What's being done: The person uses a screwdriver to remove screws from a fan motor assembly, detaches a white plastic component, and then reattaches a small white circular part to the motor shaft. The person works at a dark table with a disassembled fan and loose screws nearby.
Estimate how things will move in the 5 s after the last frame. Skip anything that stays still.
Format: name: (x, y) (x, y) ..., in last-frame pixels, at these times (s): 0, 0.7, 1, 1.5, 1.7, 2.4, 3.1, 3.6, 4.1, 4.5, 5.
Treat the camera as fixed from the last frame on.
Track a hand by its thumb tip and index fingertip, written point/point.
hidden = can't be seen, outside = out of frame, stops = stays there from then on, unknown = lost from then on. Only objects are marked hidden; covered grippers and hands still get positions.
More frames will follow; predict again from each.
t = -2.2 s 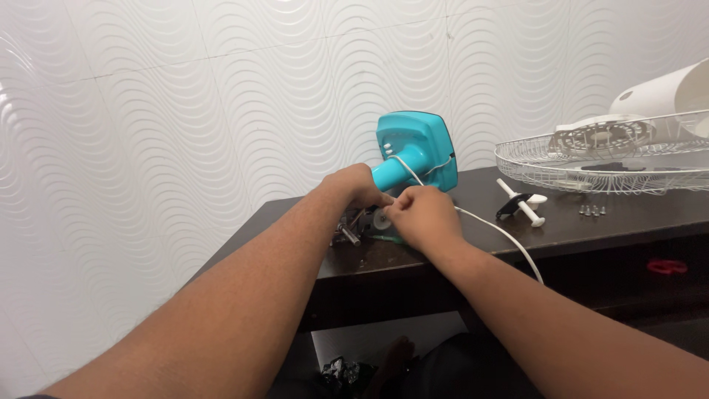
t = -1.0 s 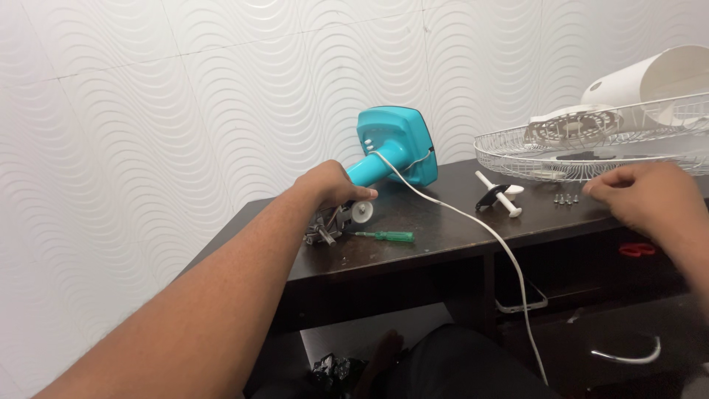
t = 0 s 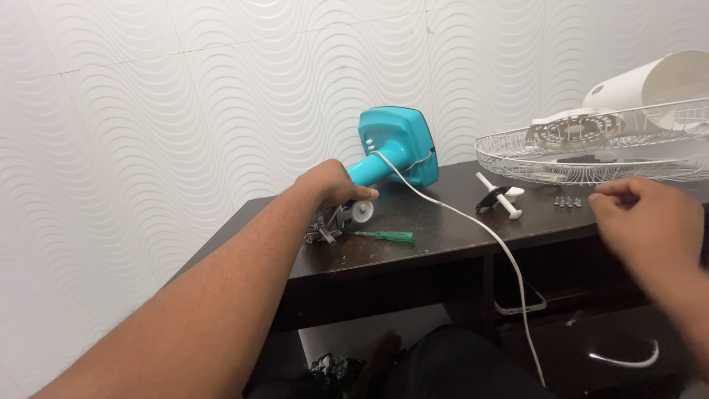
green screwdriver: (384, 236) (384, 236) (384, 236) (384, 236) (384, 236) (404, 212) (382, 218) (400, 196) (385, 210) (383, 210) (396, 225)
teal fan stand with exposed motor: (369, 171) (371, 170) (377, 159) (384, 151) (384, 147) (391, 150) (391, 150) (391, 150) (391, 150) (362, 159) (381, 175)
left hand: (375, 200)/(346, 196) (376, 202)/(348, 200) (380, 195)/(352, 195) (393, 189)/(362, 191) (396, 188)/(364, 190) (391, 158)/(367, 148) (421, 368)/(413, 376) (417, 367)/(399, 389) (346, 196)/(327, 207) (369, 199)/(349, 178) (373, 207)/(372, 205)
right hand: (593, 196)/(602, 198) (448, 390)/(472, 364) (402, 279)/(419, 287) (400, 238)/(412, 226) (403, 235)/(419, 230) (405, 217)/(424, 223) (381, 217)/(395, 222) (395, 191)/(412, 200) (385, 206)/(406, 220) (386, 203)/(400, 223) (403, 214)/(396, 228)

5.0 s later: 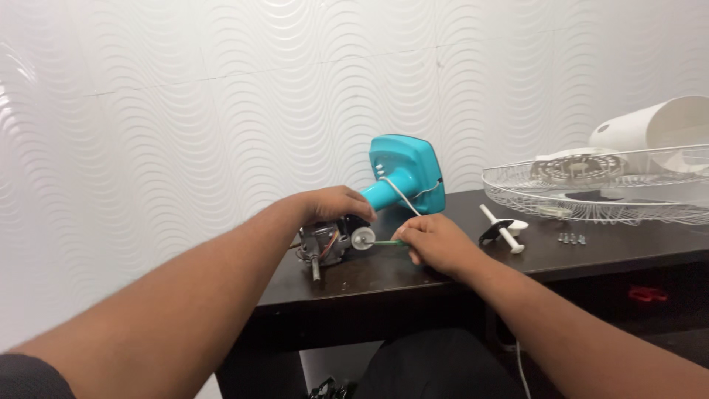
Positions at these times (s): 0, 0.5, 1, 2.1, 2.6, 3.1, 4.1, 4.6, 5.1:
green screwdriver: (395, 243) (374, 233) (372, 227) (370, 231) (371, 231) (370, 231) (365, 230) stops
teal fan stand with exposed motor: (382, 194) (367, 195) (363, 197) (362, 195) (363, 194) (362, 195) (362, 193) (363, 192) (358, 195)
left hand: (374, 224)/(373, 221) (352, 223)/(355, 225) (351, 215)/(350, 217) (353, 215)/(346, 214) (353, 216)/(347, 215) (354, 216)/(349, 215) (353, 217)/(350, 219) (353, 217)/(347, 219) (357, 221)/(342, 222)
right hand: (403, 232)/(395, 245) (380, 232)/(385, 241) (378, 225)/(374, 236) (374, 226)/(377, 242) (375, 227)/(381, 244) (374, 227)/(381, 243) (369, 226)/(376, 234) (369, 237)/(372, 240) (373, 238)/(369, 247)

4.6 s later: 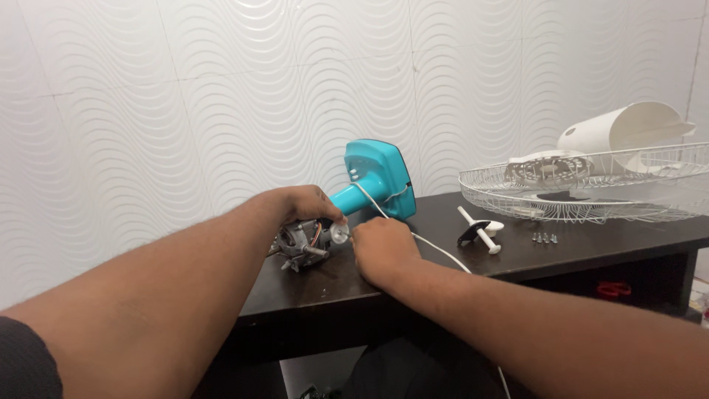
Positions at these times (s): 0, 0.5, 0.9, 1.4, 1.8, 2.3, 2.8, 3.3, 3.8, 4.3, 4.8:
right hand: (357, 243)/(361, 246) (362, 244)/(357, 253) (355, 242)/(360, 249) (355, 242)/(352, 251) (354, 244)/(355, 255) (355, 236)/(366, 247) (351, 241)/(357, 235) (354, 237)/(360, 235) (355, 233)/(367, 240) (360, 224)/(367, 242) (358, 228)/(368, 245)

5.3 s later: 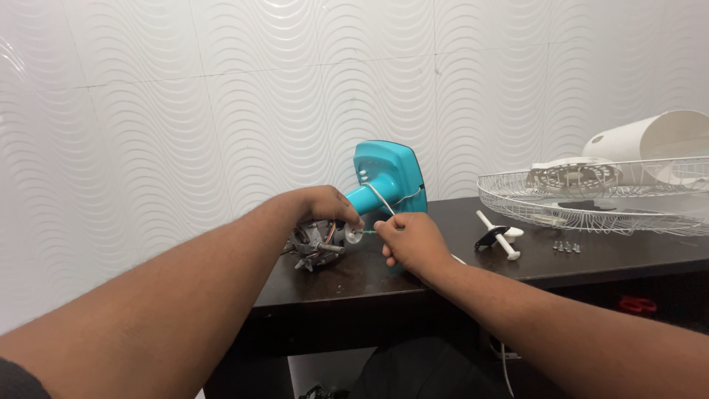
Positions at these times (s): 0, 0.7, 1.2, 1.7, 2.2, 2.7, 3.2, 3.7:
right hand: (376, 223)/(382, 245) (380, 225)/(383, 241) (378, 231)/(381, 238) (374, 228)/(386, 240) (375, 226)/(381, 245) (373, 231)/(380, 244) stops

